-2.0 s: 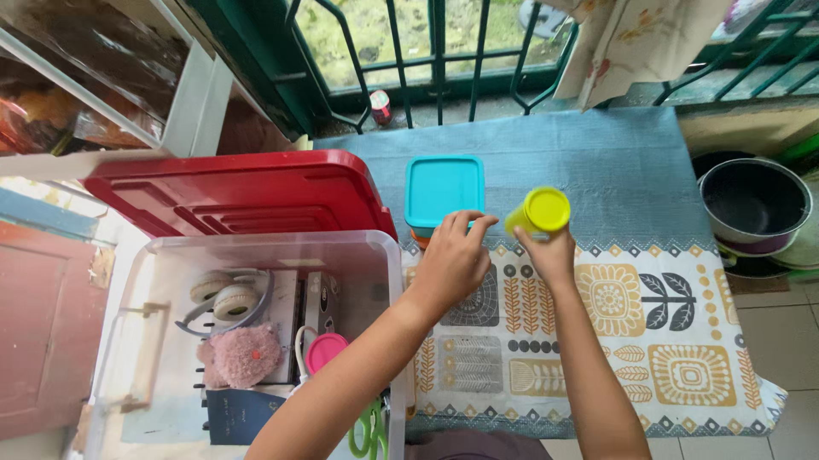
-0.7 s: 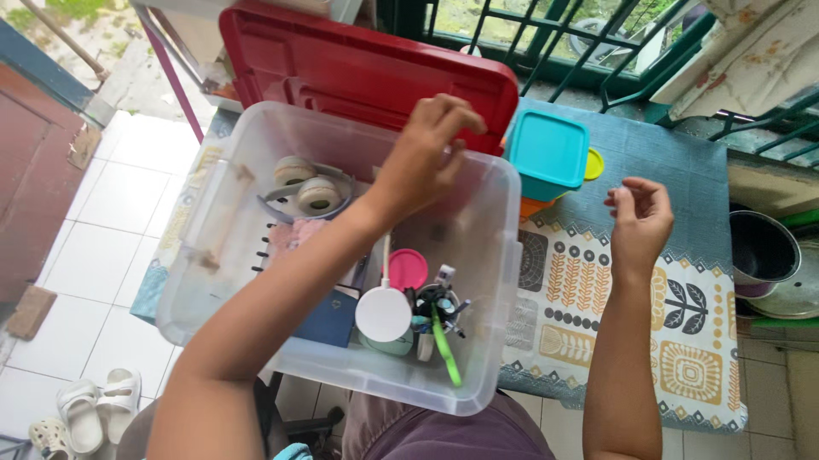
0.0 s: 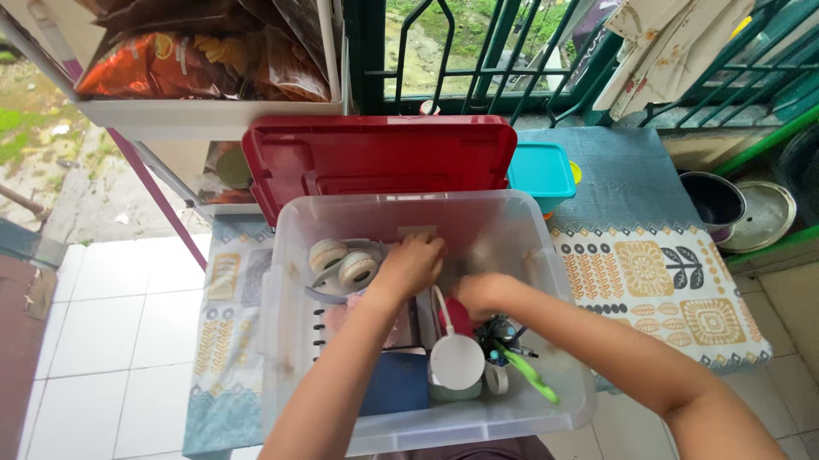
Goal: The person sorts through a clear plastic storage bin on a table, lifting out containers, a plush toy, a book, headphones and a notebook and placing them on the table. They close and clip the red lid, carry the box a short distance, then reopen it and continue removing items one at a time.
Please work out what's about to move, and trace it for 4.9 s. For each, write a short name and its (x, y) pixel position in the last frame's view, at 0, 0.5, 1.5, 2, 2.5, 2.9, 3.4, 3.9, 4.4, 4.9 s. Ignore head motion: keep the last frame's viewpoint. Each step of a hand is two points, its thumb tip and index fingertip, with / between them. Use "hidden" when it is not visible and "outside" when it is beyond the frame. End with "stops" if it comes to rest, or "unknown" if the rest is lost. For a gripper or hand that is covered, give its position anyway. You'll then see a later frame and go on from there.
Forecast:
pink lidded tumbler: (454, 314) (462, 291) (511, 255) (629, 239) (586, 237) (562, 211) (555, 211) (566, 207) stops
left hand: (438, 259)/(440, 251) (451, 271)/(460, 258) (510, 296)/(481, 251) (592, 284)/(585, 227) (570, 254)/(567, 237) (570, 241)/(569, 221) (557, 245)/(556, 224) (574, 195)/(584, 177) (394, 217)/(399, 213) (392, 292)/(387, 277)
right hand: (477, 323)/(466, 305) (463, 274)/(459, 271) (499, 282)/(525, 204) (634, 264)/(665, 192) (569, 245)/(598, 214) (555, 214)/(573, 196) (549, 222)/(567, 205) (573, 237)/(587, 218) (585, 178)/(583, 176) (411, 217)/(412, 215)

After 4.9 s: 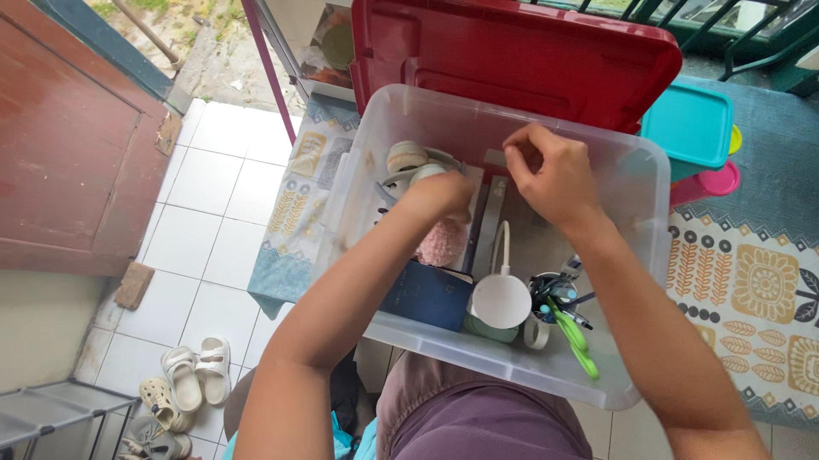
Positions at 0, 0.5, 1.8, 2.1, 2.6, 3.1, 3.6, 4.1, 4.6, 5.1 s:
fluffy pink plush toy: (442, 240) (448, 254) (506, 152) (507, 153) (505, 148) (506, 148) (514, 146) stops
left hand: (460, 221)/(459, 204) (458, 252)/(463, 227) (495, 155)/(504, 117) (506, 164)/(509, 119) (504, 146)/(507, 109) (506, 151)/(510, 111) (508, 155)/(522, 111) (513, 159)/(519, 111) (509, 153)/(517, 107) (517, 157)/(522, 112)
right hand: (511, 141)/(513, 138) (524, 157)/(524, 150) (532, 165)/(525, 128) (522, 166)/(526, 129) (529, 149)/(525, 123) (527, 156)/(529, 123) (541, 164)/(534, 116) (529, 164)/(530, 121) (534, 166)/(529, 121) (537, 160)/(535, 123)

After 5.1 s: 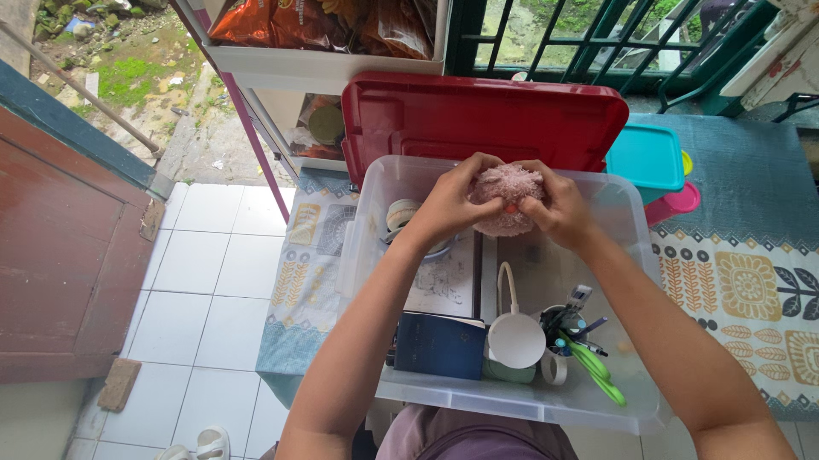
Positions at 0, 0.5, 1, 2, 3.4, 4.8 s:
fluffy pink plush toy: (507, 199) (510, 201) (510, 195) (519, 190) (768, 208) (688, 221)
left hand: (505, 205)/(501, 165) (503, 203)/(501, 170) (502, 193)/(499, 161) (501, 174)/(502, 161) (763, 201)/(698, 196) (707, 161)/(717, 143)
right hand: (522, 204)/(513, 173) (519, 204)/(517, 172) (524, 193)/(522, 164) (551, 168)/(524, 161) (744, 217)/(743, 213) (810, 148)/(796, 137)

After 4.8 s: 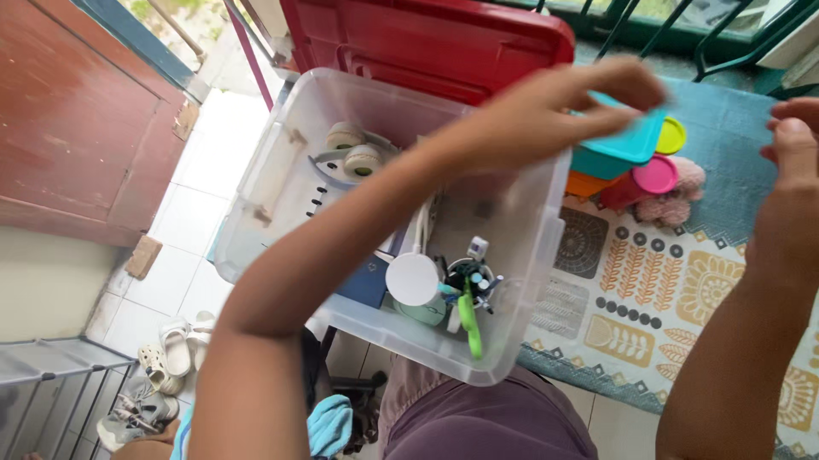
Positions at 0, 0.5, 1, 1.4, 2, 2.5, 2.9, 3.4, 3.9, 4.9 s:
dark blue book: (366, 281) (366, 281) (369, 289) (350, 229) (368, 137) (368, 134) (383, 151) (405, 146) (439, 77) (697, 96)
left hand: (625, 123)/(651, 103) (413, 261)/(443, 249) (407, 276)/(419, 268) (402, 208)/(424, 205) (395, 90)/(406, 87) (391, 76)/(403, 93) (403, 88)/(417, 111) (394, 85)/(410, 101) (384, 88)/(404, 80) (645, 92)/(633, 102)
right hand: (789, 131)/(776, 114) (349, 205)/(355, 191) (428, 170)/(433, 161) (430, 153)/(437, 154) (446, 126)/(454, 123) (441, 132)/(453, 122) (473, 117)/(466, 104) (470, 123)/(471, 111) (483, 118)/(489, 101) (720, 120)/(718, 120)

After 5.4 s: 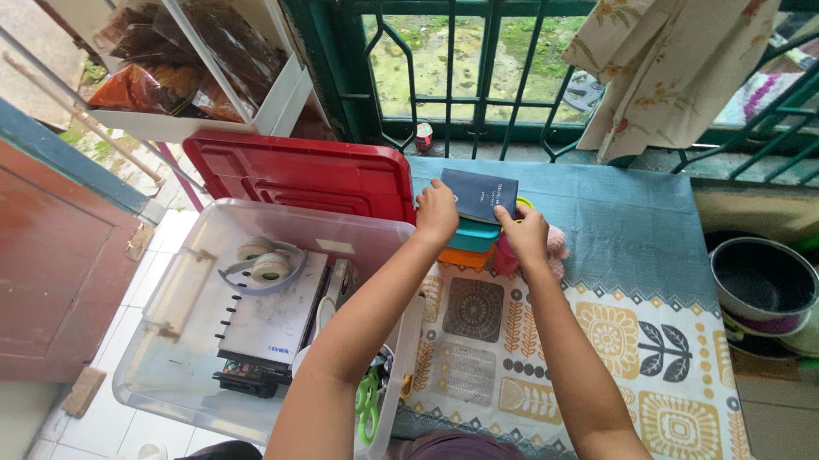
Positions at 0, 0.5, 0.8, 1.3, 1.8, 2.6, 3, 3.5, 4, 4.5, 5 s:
dark blue book: (479, 195) (482, 200) (460, 204) stops
folding headphones: (262, 264) (262, 264) (262, 264) (262, 264) (285, 261) (259, 282) (263, 237) (271, 231) stops
left hand: (442, 191)/(433, 179) (452, 193)/(455, 182) (330, 189)/(337, 179) (302, 243)/(306, 224) (308, 304)/(326, 252) (269, 265)/(316, 256) (258, 218)/(302, 220) (272, 224)/(296, 201) (267, 233)/(293, 196) stops
right hand: (489, 198)/(500, 200) (505, 204)/(524, 190) (476, 208)/(481, 199) (268, 264)/(274, 258) (326, 267)/(333, 264) (344, 244)/(348, 249) (304, 271)/(309, 235) (298, 260)/(327, 225) stops

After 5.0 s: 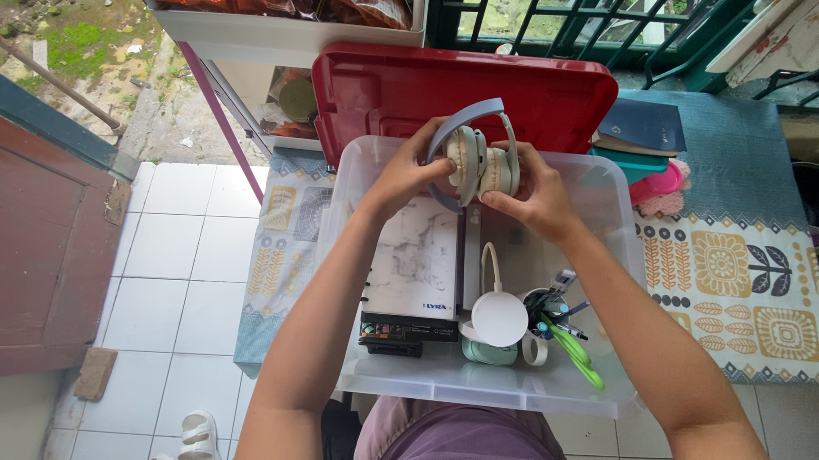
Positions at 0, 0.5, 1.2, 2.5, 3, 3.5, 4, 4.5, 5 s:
folding headphones: (475, 156) (476, 162) (479, 169) (486, 173) (478, 179) (475, 177) (501, 168) outside (714, 264)
left hand: (452, 168)/(459, 125) (455, 146)/(460, 136) (447, 144)/(461, 145) (443, 147)/(451, 150) (434, 146)/(441, 152) (434, 148)/(441, 152) (412, 122)/(455, 142) (483, 170)/(488, 176) (683, 254)/(682, 237)
right hand: (483, 205)/(494, 151) (504, 189)/(497, 163) (526, 170)/(500, 177) (509, 166)/(481, 186) (535, 144)/(507, 147) (463, 229)/(491, 142) (486, 198)/(516, 133) (757, 200)/(793, 122) (631, 278)/(657, 243)

